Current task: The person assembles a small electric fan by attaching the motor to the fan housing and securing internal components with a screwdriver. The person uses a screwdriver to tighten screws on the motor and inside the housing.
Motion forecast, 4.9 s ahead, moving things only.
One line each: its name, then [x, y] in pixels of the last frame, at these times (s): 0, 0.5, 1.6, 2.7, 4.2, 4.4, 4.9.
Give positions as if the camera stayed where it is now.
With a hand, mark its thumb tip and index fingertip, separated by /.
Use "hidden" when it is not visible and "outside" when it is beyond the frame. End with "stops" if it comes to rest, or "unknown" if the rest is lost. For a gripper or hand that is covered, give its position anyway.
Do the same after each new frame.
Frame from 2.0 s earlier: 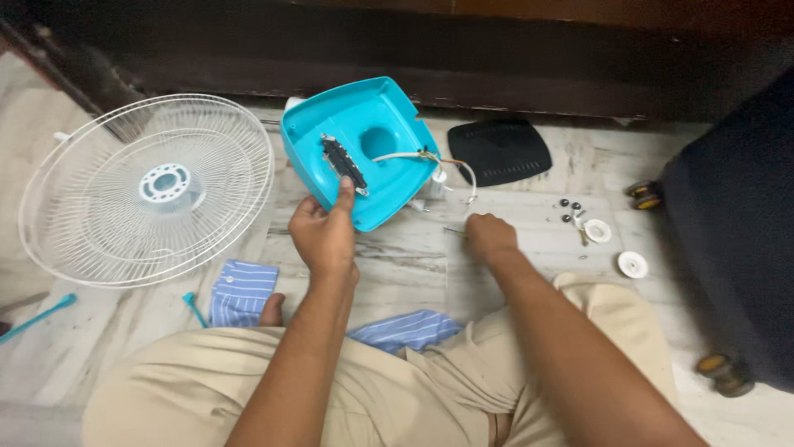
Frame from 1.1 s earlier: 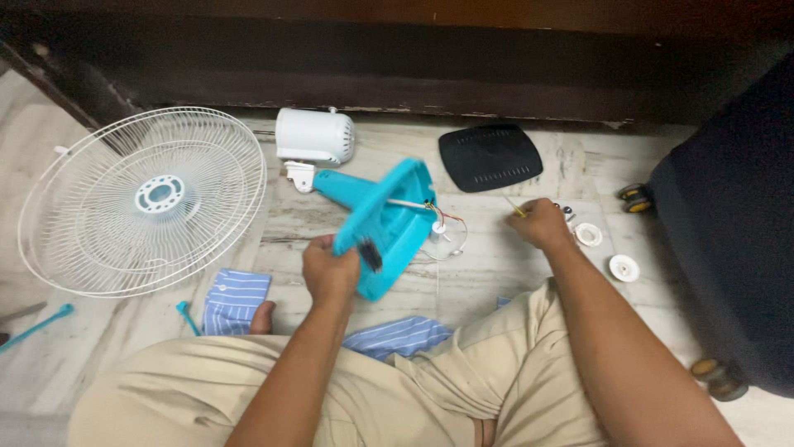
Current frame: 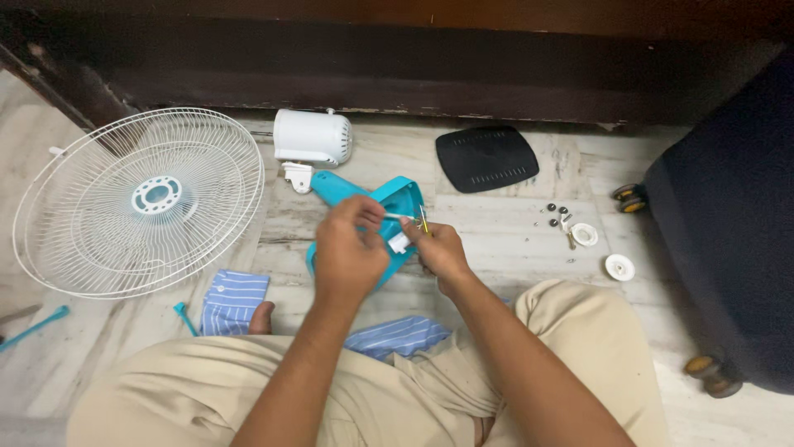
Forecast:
yellow-handled screwdriver: [426, 227] [407, 228] [440, 248] [442, 208] stops
white capacitor with wires: [401, 242] [381, 233] [382, 237] [374, 235] [362, 252] stops
left hand: [368, 231]/[375, 213] [378, 246]/[375, 221] [378, 250]/[363, 240] [373, 257]/[356, 246] [355, 271]/[337, 252] stops
right hand: [406, 222]/[409, 245] [384, 239]/[384, 232] [426, 262]/[440, 256] [409, 221]/[415, 213] [427, 214]/[434, 201] [427, 207]/[431, 200] [427, 215]/[425, 202]

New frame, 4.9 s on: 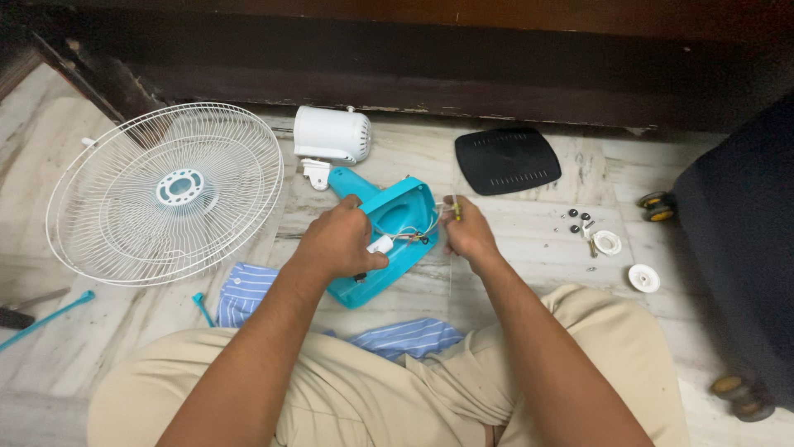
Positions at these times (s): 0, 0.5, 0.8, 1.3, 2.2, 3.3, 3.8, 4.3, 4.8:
yellow-handled screwdriver: [458, 212] [460, 209] [417, 242] [418, 234] [472, 212] [457, 218] [444, 245] [434, 225] [421, 226]
white capacitor with wires: [380, 246] [389, 236] [395, 234] [391, 245] [385, 248] [391, 245] [392, 245] [390, 239] [390, 233]
left hand: [376, 267]/[360, 249] [386, 254]/[368, 243] [389, 248]/[372, 237] [380, 248]/[374, 242] [384, 242]/[373, 241] [382, 246]/[374, 240] [381, 247]/[375, 242] [384, 252]/[372, 244] [383, 245]/[377, 239]
right hand: [446, 215]/[445, 202] [429, 207]/[433, 211] [393, 243]/[395, 218] [398, 236]/[398, 217] [448, 213]/[454, 210] [437, 221]/[447, 219] [425, 243]/[437, 243] [415, 214]/[422, 216] [404, 216]/[404, 208]

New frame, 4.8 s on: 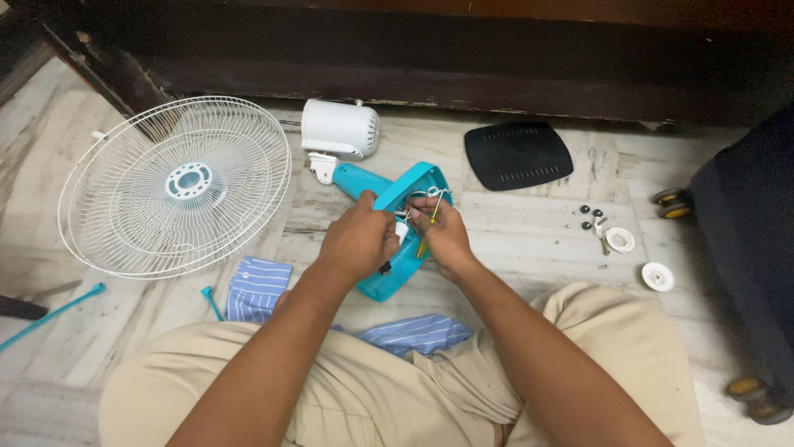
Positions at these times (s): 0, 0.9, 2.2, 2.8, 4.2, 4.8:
yellow-handled screwdriver: [431, 223] [433, 243] [436, 223] [433, 222] hidden [531, 234]
white capacitor with wires: [399, 231] [402, 221] [413, 209] stops
left hand: [393, 243]/[387, 237] [393, 232]/[389, 229] [378, 239]/[393, 213] [398, 218]/[398, 210] [397, 223]/[391, 226] [395, 225]/[390, 224]
right hand: [413, 214]/[413, 206] [398, 238]/[408, 227] [412, 221]/[417, 211] [410, 221]/[414, 210] [562, 239]/[576, 243] [506, 224]/[506, 224]

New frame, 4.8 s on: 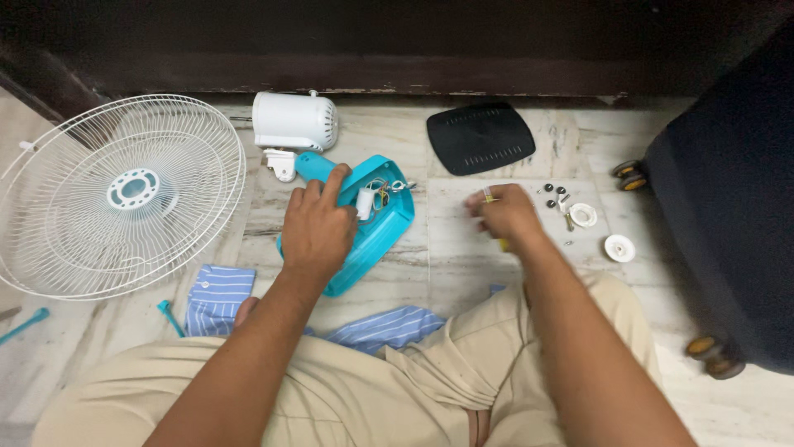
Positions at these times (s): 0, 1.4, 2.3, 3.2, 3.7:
yellow-handled screwdriver: [496, 217] hidden [424, 217] [390, 216] [391, 216]
right hand: [470, 209]/[470, 209] [543, 209]/[545, 209] [395, 200]/[399, 201] [364, 219]/[364, 216] [361, 221]/[360, 209]

